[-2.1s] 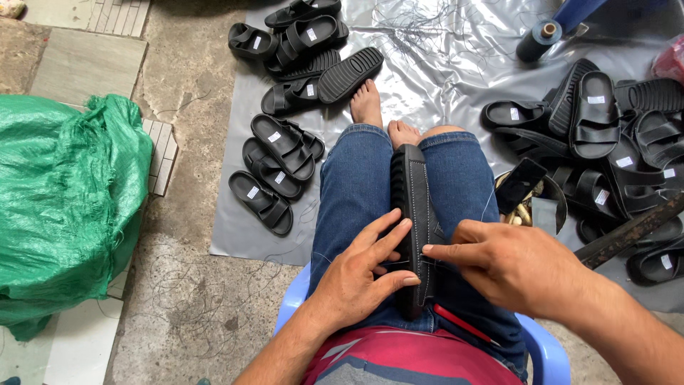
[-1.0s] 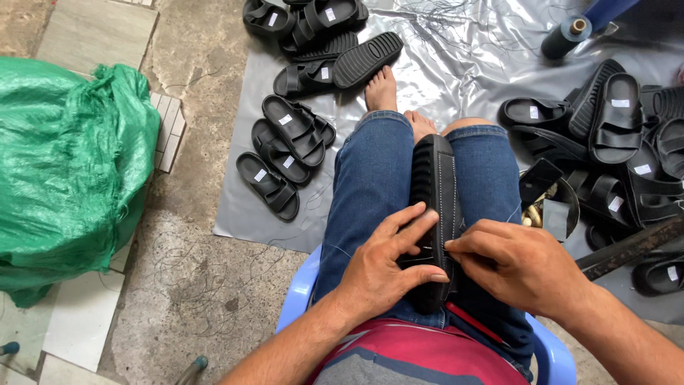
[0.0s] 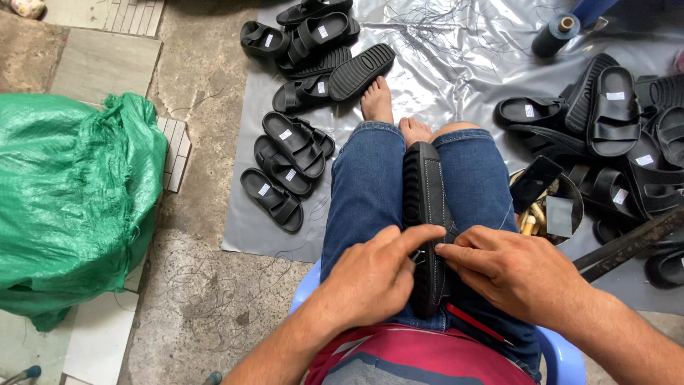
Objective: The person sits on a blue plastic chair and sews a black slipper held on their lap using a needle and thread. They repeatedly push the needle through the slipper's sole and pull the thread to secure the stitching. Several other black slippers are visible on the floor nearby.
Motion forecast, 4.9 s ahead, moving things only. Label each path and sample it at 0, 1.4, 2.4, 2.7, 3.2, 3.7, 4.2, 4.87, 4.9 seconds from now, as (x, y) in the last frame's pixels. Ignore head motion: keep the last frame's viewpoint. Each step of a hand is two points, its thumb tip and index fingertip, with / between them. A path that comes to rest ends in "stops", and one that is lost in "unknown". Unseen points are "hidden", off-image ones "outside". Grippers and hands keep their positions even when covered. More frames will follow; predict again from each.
sewing awl needle: (433, 250) hidden (461, 248) (474, 265) (471, 270) (434, 267) stops
thin sewing thread: (419, 258) (464, 249) (436, 250) (445, 255) (445, 256) (399, 272) (405, 278) hidden hidden
left hand: (404, 269)/(439, 236) (406, 296)/(424, 285) (409, 266)/(416, 223) (439, 296)/(418, 228) (428, 309)/(408, 241) (347, 264)/(343, 227) (422, 291)/(412, 224) (431, 293)/(423, 222) (430, 293)/(423, 222)
right hand: (458, 270)/(439, 250) (601, 177)/(599, 163) (452, 251)/(452, 246) (455, 264)/(453, 259) (452, 280)/(452, 279) (475, 287)/(441, 257) (472, 278)/(434, 259) (467, 285)/(443, 261) (467, 283)/(442, 261)

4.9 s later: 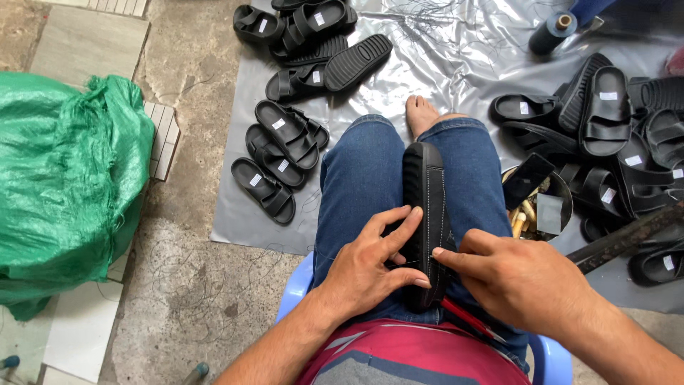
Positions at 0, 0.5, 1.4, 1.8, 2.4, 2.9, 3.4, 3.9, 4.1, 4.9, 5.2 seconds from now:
sewing awl needle: (431, 256) (436, 254) (427, 249) (428, 252) (481, 260) (513, 245) (548, 230) (460, 251) (465, 250) (432, 245) (432, 244)
thin sewing thread: hidden hidden (410, 254) (413, 256) (445, 257) (434, 261) (453, 251) (417, 257) (410, 255) (408, 252) (438, 256)
left hand: (425, 283)/(420, 212) (436, 281)/(429, 211) (397, 255)/(400, 242) (400, 258)/(433, 225) (434, 267)/(436, 256) (420, 284)/(425, 278) (406, 287)/(419, 278) (367, 319)/(388, 330) (415, 291)/(411, 232) (409, 268)/(407, 210) (421, 271)/(418, 211)
right hand: (462, 274)/(437, 252) (455, 264)/(443, 254) (452, 271)/(432, 250) (479, 284)/(440, 249) (454, 276)/(445, 239) (441, 274)/(451, 269) (538, 211)/(533, 184) (437, 247)/(440, 241) (445, 248)/(443, 242) (463, 258)/(433, 240) (470, 257)/(434, 240)

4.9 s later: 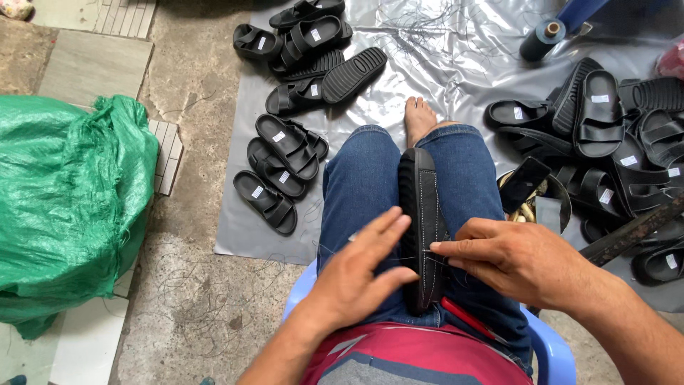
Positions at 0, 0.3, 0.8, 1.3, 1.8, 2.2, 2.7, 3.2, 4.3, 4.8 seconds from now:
sewing awl needle: (430, 250) (429, 250) (428, 251) (433, 250) (431, 247) (429, 248) (427, 247) (446, 248) (470, 270) (456, 248)
thin sewing thread: (406, 258) (436, 261) (436, 261) (428, 259) (420, 257) (414, 255) (409, 253) hidden (440, 261) (441, 263)
left hand: (407, 273)/(403, 218) (419, 277)/(414, 218) (420, 277)/(416, 218) (425, 278)/(422, 220) (430, 275)/(424, 219) (408, 268)/(407, 244) (402, 257)/(401, 241) (406, 261)/(439, 234) (426, 284)/(430, 277) (403, 274)/(415, 246)
right hand: (459, 262)/(430, 246) (467, 262)/(431, 246) (465, 263)/(433, 247) (462, 262)/(437, 251) (447, 260)/(437, 250) (451, 265)/(436, 246) (449, 266)/(431, 247) (487, 273)/(452, 247) (449, 279)/(450, 282) (464, 257)/(462, 237)

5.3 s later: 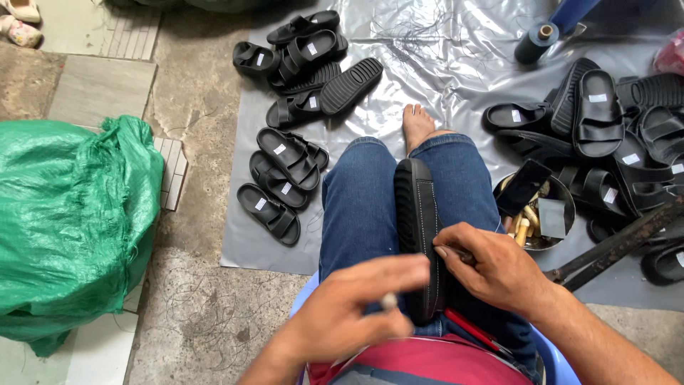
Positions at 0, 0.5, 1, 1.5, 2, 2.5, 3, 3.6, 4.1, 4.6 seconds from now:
sewing awl needle: (457, 253) (461, 250) (427, 250) (427, 251) (431, 248) (429, 251) (427, 249) (419, 249) (449, 245) (439, 273)
thin sewing thread: (430, 257) (409, 261) (431, 260) (431, 260) (423, 261) (414, 262) (407, 263) (407, 256) (449, 259) (427, 269)
left hand: (407, 322)/(417, 284) (361, 255)/(375, 241) (416, 279)/(409, 222) (419, 278)/(413, 222) (427, 279)/(419, 225) (428, 278)/(419, 225) (381, 277)/(382, 274) (397, 266)/(417, 230) (433, 271)/(433, 237) (418, 282)/(419, 273)
right hand: (443, 253)/(440, 244) (454, 271)/(442, 241) (463, 262)/(429, 250) (468, 263)/(430, 248) (460, 268)/(436, 250) (449, 258)/(433, 248) (455, 268)/(434, 246) (447, 270)/(427, 247) (500, 272)/(457, 239) (435, 272)/(440, 260)

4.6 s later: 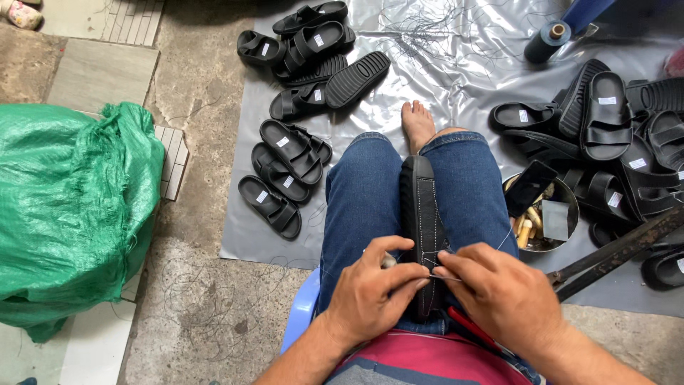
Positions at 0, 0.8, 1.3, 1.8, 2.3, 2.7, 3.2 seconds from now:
sewing awl needle: (444, 274) (454, 249) (469, 252) (432, 246) stops
thin sewing thread: (432, 269) (432, 264) (438, 250) (410, 252) (410, 250) stops
left hand: (423, 282)/(424, 273) (401, 293)/(410, 299) (401, 265)/(418, 235) (405, 261)/(398, 212) (424, 269)/(416, 213) (428, 270)/(420, 215) (412, 259)/(410, 232)
right hand: (440, 272)/(445, 261) (448, 252)/(447, 243) (453, 254)/(452, 248) (468, 257)/(433, 241) (465, 264)/(436, 242) (461, 256)/(438, 244) (450, 256)/(439, 241)

